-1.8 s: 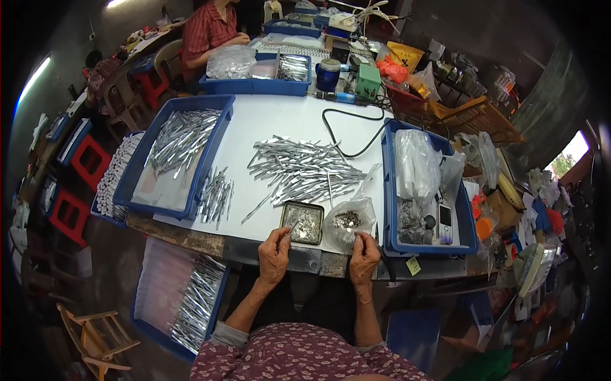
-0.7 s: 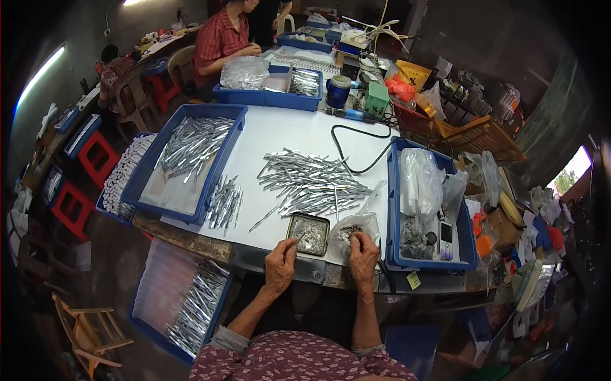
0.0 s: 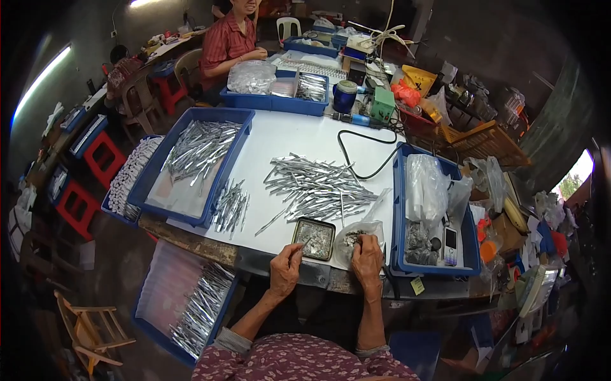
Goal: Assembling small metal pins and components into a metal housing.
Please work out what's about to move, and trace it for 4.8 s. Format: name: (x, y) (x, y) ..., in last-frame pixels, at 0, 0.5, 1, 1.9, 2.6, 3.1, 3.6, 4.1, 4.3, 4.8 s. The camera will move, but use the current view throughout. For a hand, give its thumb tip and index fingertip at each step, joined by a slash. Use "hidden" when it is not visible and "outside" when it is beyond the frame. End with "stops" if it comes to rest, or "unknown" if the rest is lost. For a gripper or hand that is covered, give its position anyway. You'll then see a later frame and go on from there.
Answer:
right hand: (358, 246)/(361, 240) (357, 246)/(360, 233) (356, 247)/(361, 237) (362, 239)/(362, 234) (364, 245)/(362, 237) (371, 253)/(370, 246) (398, 262)/(399, 259) (394, 253)/(394, 249) (367, 247)/(368, 243) (333, 251)/(333, 246)

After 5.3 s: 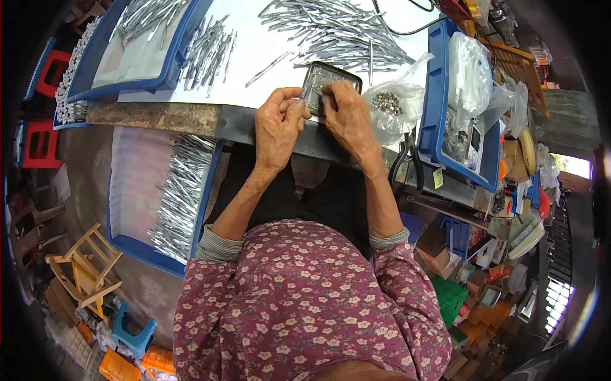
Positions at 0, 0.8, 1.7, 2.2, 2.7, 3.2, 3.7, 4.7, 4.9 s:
thin silver metal housing strip: (304, 94) (306, 94) (322, 75) (325, 75) (333, 77) (322, 74) stops
left hand: (304, 102)/(304, 93) (304, 104)/(306, 95) (323, 89)/(323, 76) (321, 89)/(322, 77) (319, 89)/(329, 76) (319, 84)/(325, 71) (321, 84)/(322, 70) (314, 86)/(315, 78) (315, 88)/(317, 81)

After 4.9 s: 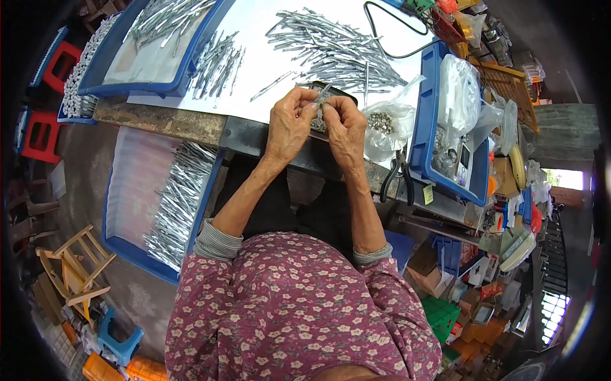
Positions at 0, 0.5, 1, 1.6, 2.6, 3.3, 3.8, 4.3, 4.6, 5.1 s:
thin silver metal housing strip: (322, 94) (324, 97) (326, 106) (329, 109) (328, 114) (323, 117) (323, 120) (332, 121) (325, 121) (322, 120)
left hand: (313, 106)/(315, 100) (314, 109)/(317, 102) (319, 112)/(323, 109) (321, 113)/(320, 109) (317, 122)/(324, 116) (316, 123)/(322, 119) (314, 126)/(319, 123) (327, 123)/(329, 120) (323, 123)/(323, 118) (321, 121)/(321, 116)
right hand: (325, 106)/(323, 109) (326, 107)/(324, 109) (331, 110)/(329, 112) (339, 113)/(331, 114) (382, 114)/(377, 110) (375, 122)/(375, 120) (372, 124)/(376, 122) (348, 127)/(348, 124) (332, 123)/(331, 118) (328, 121)/(326, 116)

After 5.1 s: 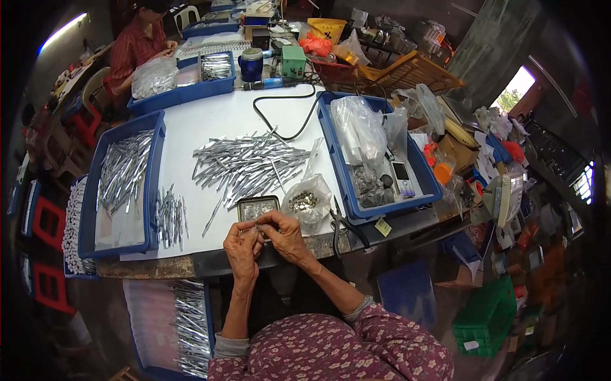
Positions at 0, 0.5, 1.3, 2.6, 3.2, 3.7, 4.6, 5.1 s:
thin silver metal housing strip: (257, 227) (257, 228) (253, 227) (245, 224) (243, 225) (240, 220) stops
left hand: (255, 229)/(254, 225) (253, 231)/(254, 227) (248, 235)/(248, 232) (242, 234)/(243, 231) (240, 234)/(241, 230) (238, 232)/(240, 228) stops
right hand: (262, 225)/(259, 222) (260, 228)/(261, 224) (256, 232)/(259, 213) (249, 229)/(249, 212) (249, 228)/(250, 213) (247, 225)/(249, 214) stops

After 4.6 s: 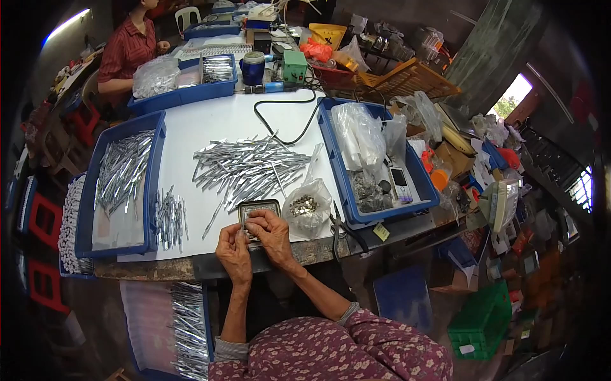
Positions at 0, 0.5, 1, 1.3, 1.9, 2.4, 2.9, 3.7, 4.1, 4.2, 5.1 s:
right hand: (249, 225)/(251, 215) (249, 225)/(251, 215) (246, 225)/(248, 215) (247, 226)/(248, 214) (246, 221)/(246, 215) (247, 221)/(247, 216) (248, 217)/(251, 212) (242, 215)/(242, 209) (239, 218)/(240, 210) (240, 218)/(241, 209) (240, 219)/(244, 204)

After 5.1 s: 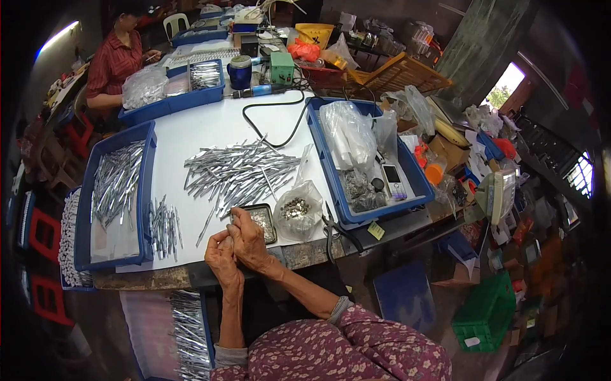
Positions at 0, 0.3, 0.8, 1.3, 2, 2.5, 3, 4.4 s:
thin silver metal housing strip: (231, 225) (232, 223) (219, 230) (219, 230) (220, 229) (221, 229) hidden (223, 230)
left hand: (228, 237)/(228, 235) (229, 237)/(230, 234) (218, 238)/(217, 235) stops
right hand: (231, 225)/(234, 210) (233, 223)/(236, 211) (243, 257)/(241, 240) (237, 275)/(229, 259) stops

